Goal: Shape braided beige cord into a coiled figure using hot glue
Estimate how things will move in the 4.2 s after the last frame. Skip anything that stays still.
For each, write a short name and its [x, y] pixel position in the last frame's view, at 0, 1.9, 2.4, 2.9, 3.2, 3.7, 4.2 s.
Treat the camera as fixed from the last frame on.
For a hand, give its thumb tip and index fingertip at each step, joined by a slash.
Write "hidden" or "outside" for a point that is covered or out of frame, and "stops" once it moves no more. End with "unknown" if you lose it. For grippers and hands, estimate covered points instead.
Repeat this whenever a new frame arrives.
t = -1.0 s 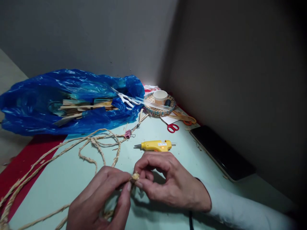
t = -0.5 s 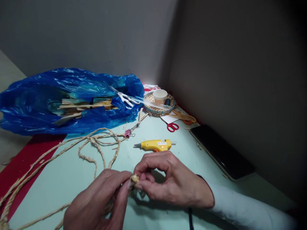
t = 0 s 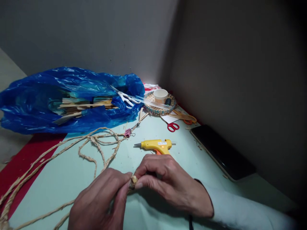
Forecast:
braided beige cord: [133, 181] [141, 167] [137, 172] [135, 176] [135, 177] [132, 179] [130, 174]
right hand: [130, 183]/[135, 188] [145, 142]/[150, 148] [141, 155]/[140, 153] [138, 169]/[134, 177] [138, 173]/[136, 175] [139, 171]/[137, 178] [135, 173]/[131, 175]

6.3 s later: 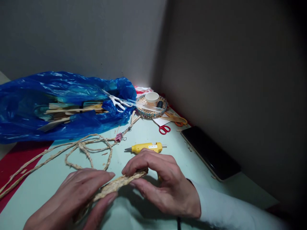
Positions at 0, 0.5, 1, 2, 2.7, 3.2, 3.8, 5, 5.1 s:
braided beige cord: [116, 185] [124, 186] [123, 184] [123, 184] [123, 185] [124, 183] [119, 182] [123, 187] [125, 187]
right hand: [130, 182]/[126, 181] [132, 184]/[127, 187] [134, 185]/[129, 187] [136, 181]/[132, 184] [137, 184]/[134, 186] [131, 184]/[122, 182] [123, 178]/[124, 179] [125, 177]/[127, 178] [125, 175]/[128, 178]

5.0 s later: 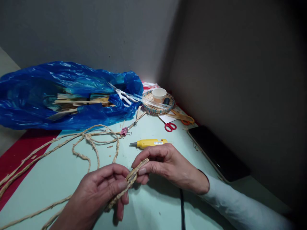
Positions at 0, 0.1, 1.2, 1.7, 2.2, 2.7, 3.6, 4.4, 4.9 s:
braided beige cord: [130, 179] [131, 180] [133, 173] [129, 169] [130, 176] [131, 178] [129, 185] [132, 180] [134, 177]
left hand: [133, 174]/[134, 182] [134, 175]/[137, 187] [135, 173]/[134, 179] [132, 172]/[132, 174] [132, 169]/[126, 169] [126, 175]/[130, 170] [134, 172]/[128, 171] [139, 173]/[136, 181] unknown
right hand: [135, 169]/[135, 171] [135, 168]/[135, 171] [134, 165]/[131, 169] [128, 173]/[133, 167] [134, 177]/[134, 169] [134, 176]/[136, 171] [129, 172]/[129, 173] [131, 168]/[138, 175] [134, 174]/[138, 173]

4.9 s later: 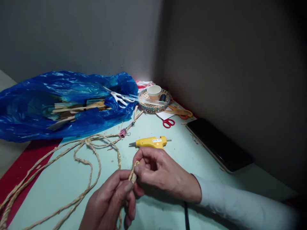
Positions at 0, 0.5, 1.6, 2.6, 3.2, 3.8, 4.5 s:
braided beige cord: [132, 176] [130, 173] [127, 180] [125, 170] [125, 173] [122, 175] [128, 180]
right hand: [133, 174]/[136, 172] [131, 178]/[129, 174] [128, 179]/[130, 180] [137, 157]/[139, 164] [130, 168]/[130, 179] [131, 167]/[134, 186] [132, 186]/[129, 189]

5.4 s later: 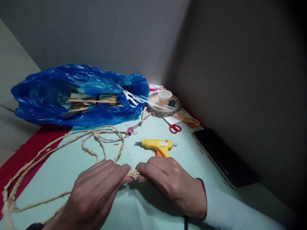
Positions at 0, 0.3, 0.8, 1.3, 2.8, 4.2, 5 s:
braided beige cord: [133, 174] [133, 175] [135, 167] [138, 172] [138, 169] [146, 165] [143, 169]
left hand: [123, 180]/[133, 175] [125, 178]/[131, 179] [128, 169]/[130, 168] [138, 176]/[137, 177] [139, 171]/[131, 163] [137, 164]/[134, 145] [146, 155]/[144, 151]
right hand: [141, 180]/[138, 177] [143, 183]/[136, 174] [142, 163]/[138, 161] [143, 156]/[142, 150] [130, 184]/[138, 165] [150, 147]/[152, 153] [149, 163]/[150, 151]

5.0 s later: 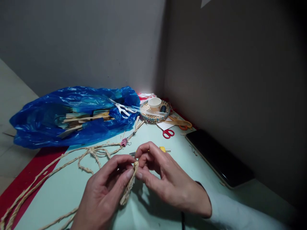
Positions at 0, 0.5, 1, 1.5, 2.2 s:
braided beige cord: [130, 182] [134, 205] [121, 179] [119, 181] [116, 168]
left hand: [133, 167]/[133, 163] [136, 174]/[134, 181] [122, 151]/[120, 159] [122, 151]/[123, 151] [118, 147]/[117, 140]
right hand: [137, 174]/[137, 162] [139, 188]/[130, 190] [132, 207]/[124, 210] [131, 171]/[138, 174] [128, 200]/[129, 206]

